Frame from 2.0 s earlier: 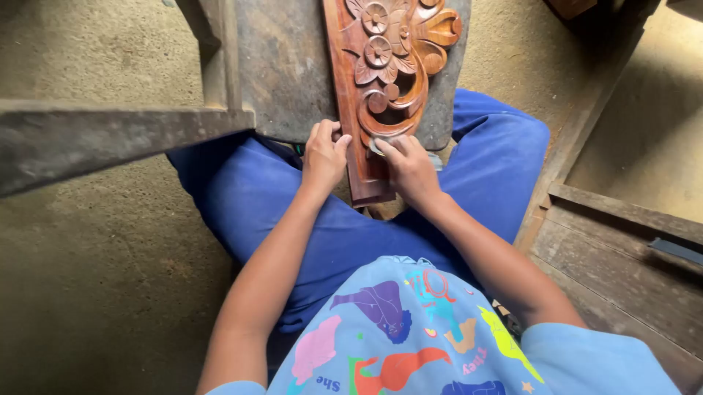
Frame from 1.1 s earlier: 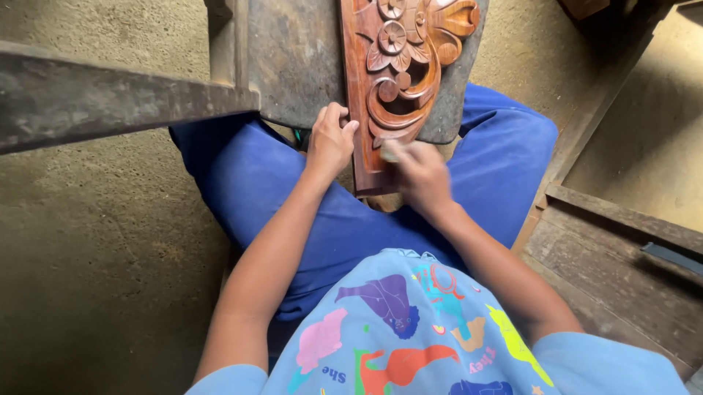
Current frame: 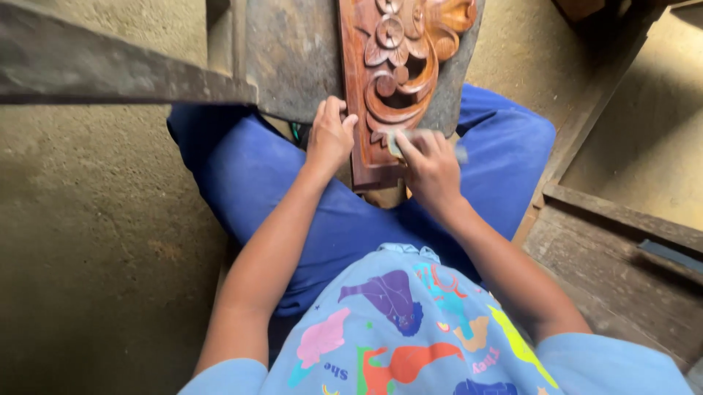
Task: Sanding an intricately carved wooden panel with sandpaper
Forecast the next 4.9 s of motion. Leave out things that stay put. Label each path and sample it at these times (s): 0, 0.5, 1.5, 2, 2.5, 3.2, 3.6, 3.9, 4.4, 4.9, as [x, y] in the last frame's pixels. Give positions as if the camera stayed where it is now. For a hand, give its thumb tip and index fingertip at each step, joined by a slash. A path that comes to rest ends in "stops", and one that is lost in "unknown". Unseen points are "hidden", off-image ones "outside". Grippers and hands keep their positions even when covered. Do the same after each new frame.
folded gray sandpaper: [423, 149] [424, 161] [416, 139] [437, 91] [439, 120] [436, 116] [453, 95] [481, 56] [437, 102] [414, 85]
right hand: [396, 155]/[395, 134] [401, 172]/[386, 155] [399, 135]/[408, 132] [423, 92]/[445, 97] [435, 115]/[433, 115] [413, 115]/[399, 114] [429, 103]/[417, 104] [467, 54]/[452, 37] [415, 94]/[404, 85] [413, 93]/[404, 80]

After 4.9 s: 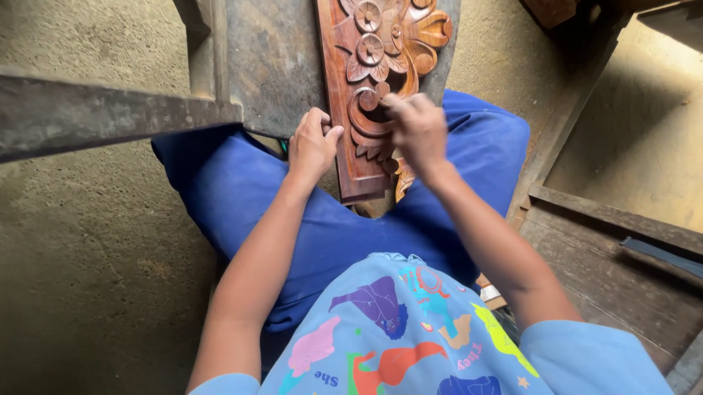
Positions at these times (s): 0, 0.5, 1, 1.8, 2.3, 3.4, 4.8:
carved wooden panel: [378, 34] [380, 34] [374, 35] [372, 44] [371, 50] [380, 48] [386, 44]
folded gray sandpaper: [395, 105] [350, 172] [340, 132] [366, 119] [401, 196] [368, 213] [336, 214]
left hand: [339, 132]/[327, 123] [335, 125]/[329, 122] [329, 127]/[327, 124] [326, 131]/[325, 123] [333, 136]/[331, 124] [359, 187]/[362, 182] [353, 177]/[348, 178]
right hand: [395, 113]/[385, 101] [356, 180]/[343, 151] [342, 144]/[340, 116] [366, 126]/[366, 98] [428, 202]/[404, 188] [369, 197]/[375, 193] [394, 176]/[400, 166]

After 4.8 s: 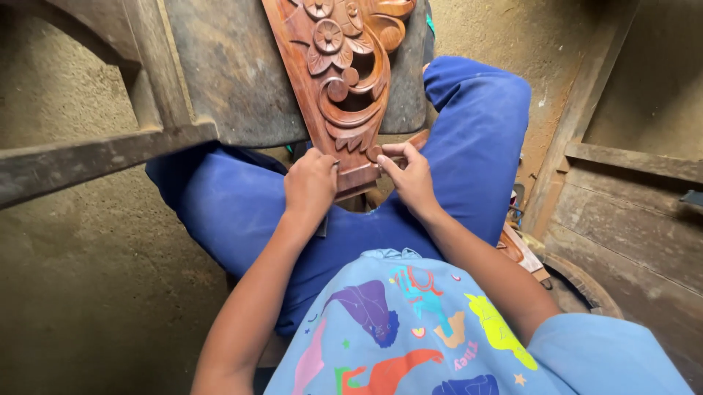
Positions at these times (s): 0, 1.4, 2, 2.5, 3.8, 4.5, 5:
carved wooden panel: [333, 22] [330, 8] [329, 7] [327, 6] [326, 5] [325, 9] [325, 11]
folded gray sandpaper: [324, 208] [394, 77] [424, 48] [391, 53] [380, 43] [385, 25] [386, 39]
left hand: [335, 168]/[331, 170] [302, 11]/outside [306, 20]/outside [304, 24]/outside [306, 26]/outside [304, 29]/outside [305, 30]/outside
right hand: [380, 159]/[385, 148] [384, 97]/[369, 89] [428, 30]/[425, 26] [388, 47]/[390, 43] [384, 54]/[379, 43] [393, 38]/[386, 27] [382, 44]/[384, 19]

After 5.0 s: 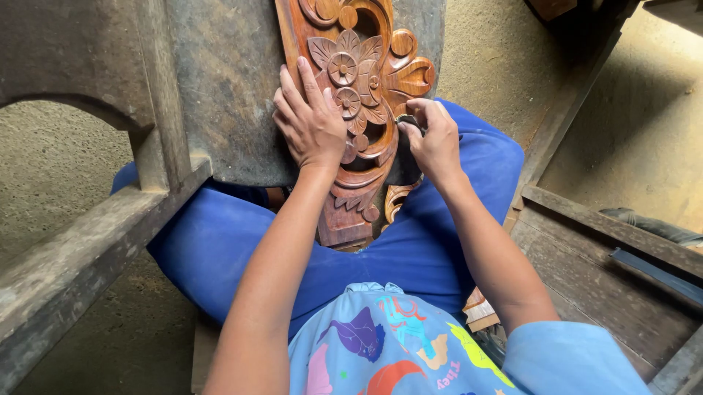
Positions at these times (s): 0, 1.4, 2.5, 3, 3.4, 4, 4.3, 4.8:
folded gray sandpaper: [409, 124] [423, 127] [392, 151] [402, 177] [397, 167] [405, 175] [397, 199] [417, 156]
right hand: [403, 126]/[410, 105] [387, 130]/[377, 119] [394, 138]/[401, 141] [394, 143]/[402, 151] [397, 126]/[404, 136] [397, 138]/[407, 148] [381, 162]/[390, 169] [379, 163]/[370, 153]

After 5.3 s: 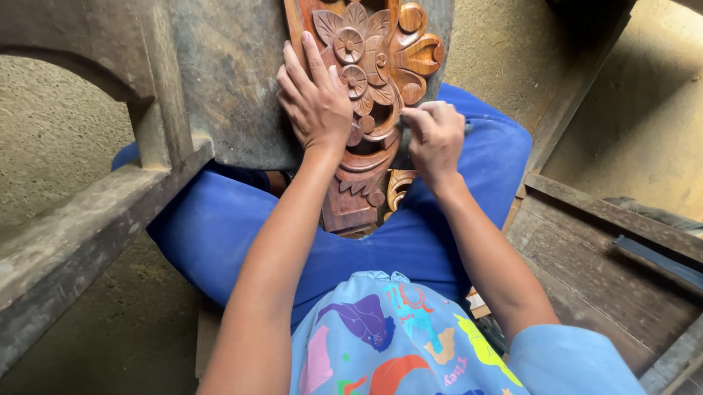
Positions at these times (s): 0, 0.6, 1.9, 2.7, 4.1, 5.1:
carved wooden panel: [358, 63] [356, 65] [415, 53] [369, 85] [380, 83] [379, 88]
folded gray sandpaper: [431, 118] [456, 177] [463, 162] [449, 147] [404, 156] [442, 99]
left hand: [330, 70]/[303, 36] [394, 157]/[386, 117] [376, 173]/[405, 139] [394, 132]/[375, 86] [341, 93]/[313, 52] [340, 96]/[312, 59]
right hand: [408, 118]/[404, 113] [484, 143]/[475, 149] [476, 133]/[475, 137] [447, 127]/[455, 109] [398, 123]/[401, 123] [435, 98]/[426, 96]

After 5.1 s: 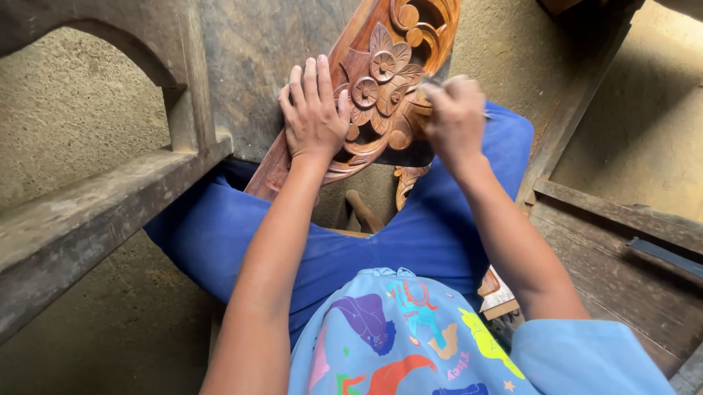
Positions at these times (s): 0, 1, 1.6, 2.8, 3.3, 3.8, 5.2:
folded gray sandpaper: [439, 90] [431, 94] [431, 109] [404, 136] [410, 160] [432, 159] [419, 151]
right hand: [433, 90]/[424, 88] [415, 137]/[402, 132] [404, 129]/[394, 123] [394, 137]/[396, 124] [408, 136]/[416, 135] [412, 138]/[419, 132] [413, 136]/[424, 143]

